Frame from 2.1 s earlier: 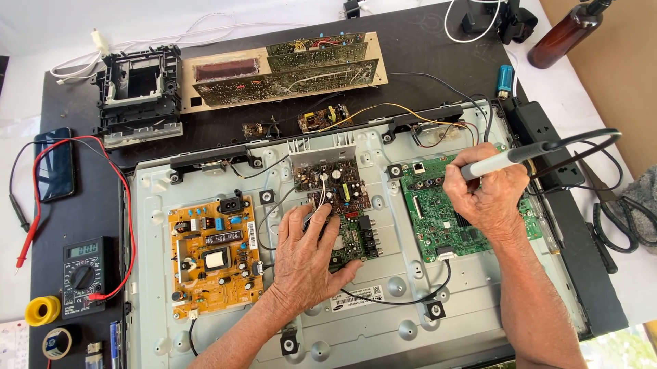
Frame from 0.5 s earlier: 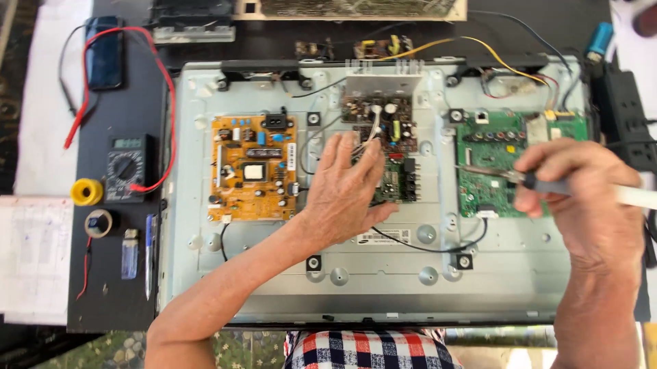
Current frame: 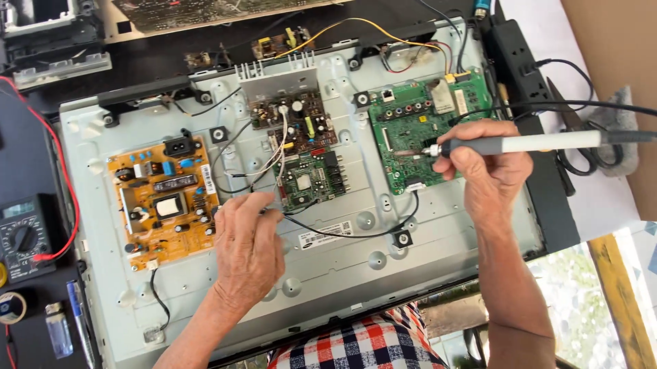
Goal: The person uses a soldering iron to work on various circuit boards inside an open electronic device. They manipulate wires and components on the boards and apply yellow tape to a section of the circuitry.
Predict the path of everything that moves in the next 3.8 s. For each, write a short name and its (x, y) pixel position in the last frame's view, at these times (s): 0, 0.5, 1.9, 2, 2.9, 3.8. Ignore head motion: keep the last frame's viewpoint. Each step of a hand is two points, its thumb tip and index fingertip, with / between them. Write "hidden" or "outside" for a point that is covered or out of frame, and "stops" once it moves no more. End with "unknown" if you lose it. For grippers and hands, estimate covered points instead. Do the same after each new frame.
white and grey soldering iron: (518, 144) (530, 163) (520, 182) (468, 184) (292, 215) (293, 216)
left hand: (268, 225)/(274, 218) (327, 241)/(321, 224) (264, 255)/(242, 244) (225, 249)/(209, 237) (218, 229)/(209, 228) (211, 228)/(210, 226)
right hand: (458, 148)/(464, 137) (480, 158)/(479, 160) (458, 192)/(462, 169) (405, 199)/(406, 178) (248, 233)/(240, 228) (250, 229)/(240, 223)

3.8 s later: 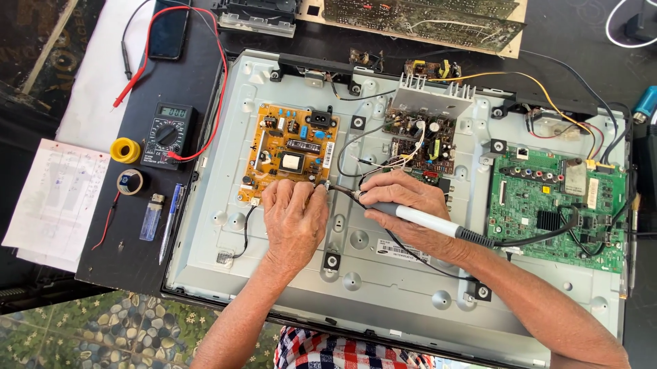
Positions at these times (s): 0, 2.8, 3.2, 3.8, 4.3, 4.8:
white and grey soldering iron: (411, 214) hidden hidden (372, 145) (375, 127) (334, 115)
left hand: (319, 193)/(321, 191) (299, 190)/(299, 180) (285, 190)/(287, 181) (258, 190)/(259, 169) (251, 146)/(253, 139) (251, 145)/(255, 144)

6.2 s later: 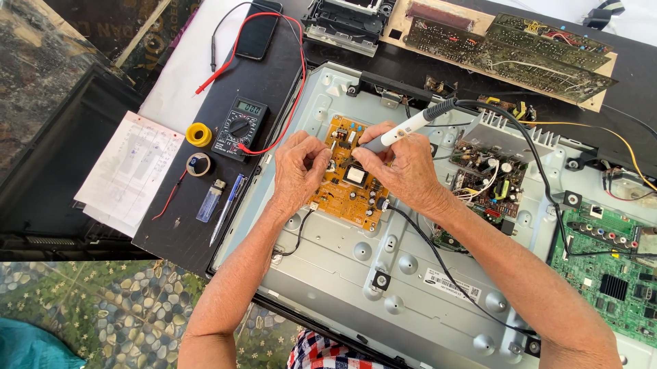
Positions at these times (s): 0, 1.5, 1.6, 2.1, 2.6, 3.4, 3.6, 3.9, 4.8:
white and grey soldering iron: (395, 134) (532, 169) (553, 176) (574, 198) (551, 218) (489, 225) (492, 220) (499, 216) (502, 241)
yellow solder wire spool: (198, 134) (191, 133) (180, 125) (277, 159) (349, 199) (409, 229) (411, 230) (408, 226) (419, 196)
left hand: (328, 149)/(326, 159) (178, 130)/(187, 122) (168, 122)/(174, 116) (277, 160)/(276, 137) (348, 204)/(355, 181) (413, 234)/(406, 215) (413, 234)/(405, 218) (410, 227)/(408, 201) (416, 191)/(416, 162)
right hand: (356, 149)/(361, 140) (459, 169)/(462, 155) (478, 172)/(483, 158) (498, 197)/(497, 185) (484, 234)/(474, 226) (435, 233)/(442, 233) (443, 231)/(448, 234) (448, 233)/(450, 228) (451, 248)/(458, 251)

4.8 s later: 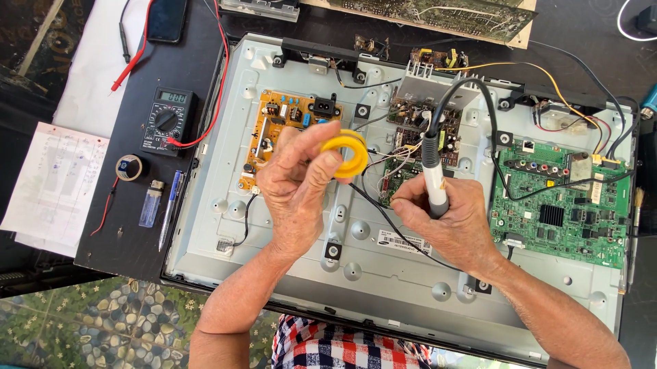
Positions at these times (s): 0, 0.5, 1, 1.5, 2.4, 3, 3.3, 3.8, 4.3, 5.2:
white and grey soldering iron: (435, 187) (475, 135) (459, 131) (436, 142) (486, 191) outside (630, 218) outside (643, 218) (623, 217)
yellow solder wire spool: (345, 156) (372, 166) (390, 175) (384, 179) (387, 169) (432, 172) (437, 178) (489, 169) (482, 164) (479, 164)
left hand: (333, 149)/(329, 119) (367, 167)/(360, 135) (387, 198)/(382, 147) (389, 198)/(376, 153) (395, 180)/(380, 138) (439, 186)/(432, 156) (447, 190)/(443, 161) (498, 187)/(497, 159) (494, 181)/(490, 150) (489, 178)/(487, 149)
right hand: (390, 203)/(397, 204) (408, 164)/(413, 148) (401, 164)/(407, 155) (401, 165)/(397, 162) (454, 201)/(460, 207) outside (551, 199)/(566, 183) (612, 204)/(608, 201) (586, 198)/(583, 197) (566, 196)/(570, 196)

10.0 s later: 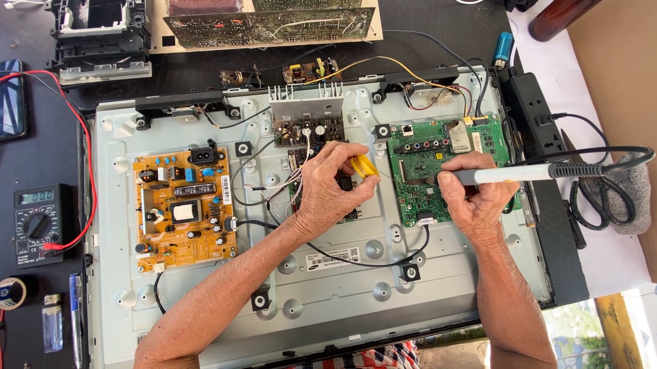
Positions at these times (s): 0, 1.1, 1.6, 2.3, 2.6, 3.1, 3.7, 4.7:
yellow solder wire spool: (363, 167) (364, 168) (364, 168) (366, 168) (365, 168) (366, 169) (379, 172) (381, 168)
left hand: (375, 177)/(365, 151) (375, 177)/(365, 152) (375, 178)/(366, 152) (375, 178)/(367, 153) (375, 178)/(367, 153) (376, 178)/(368, 153) (389, 181)/(386, 154) (389, 178)/(387, 152)

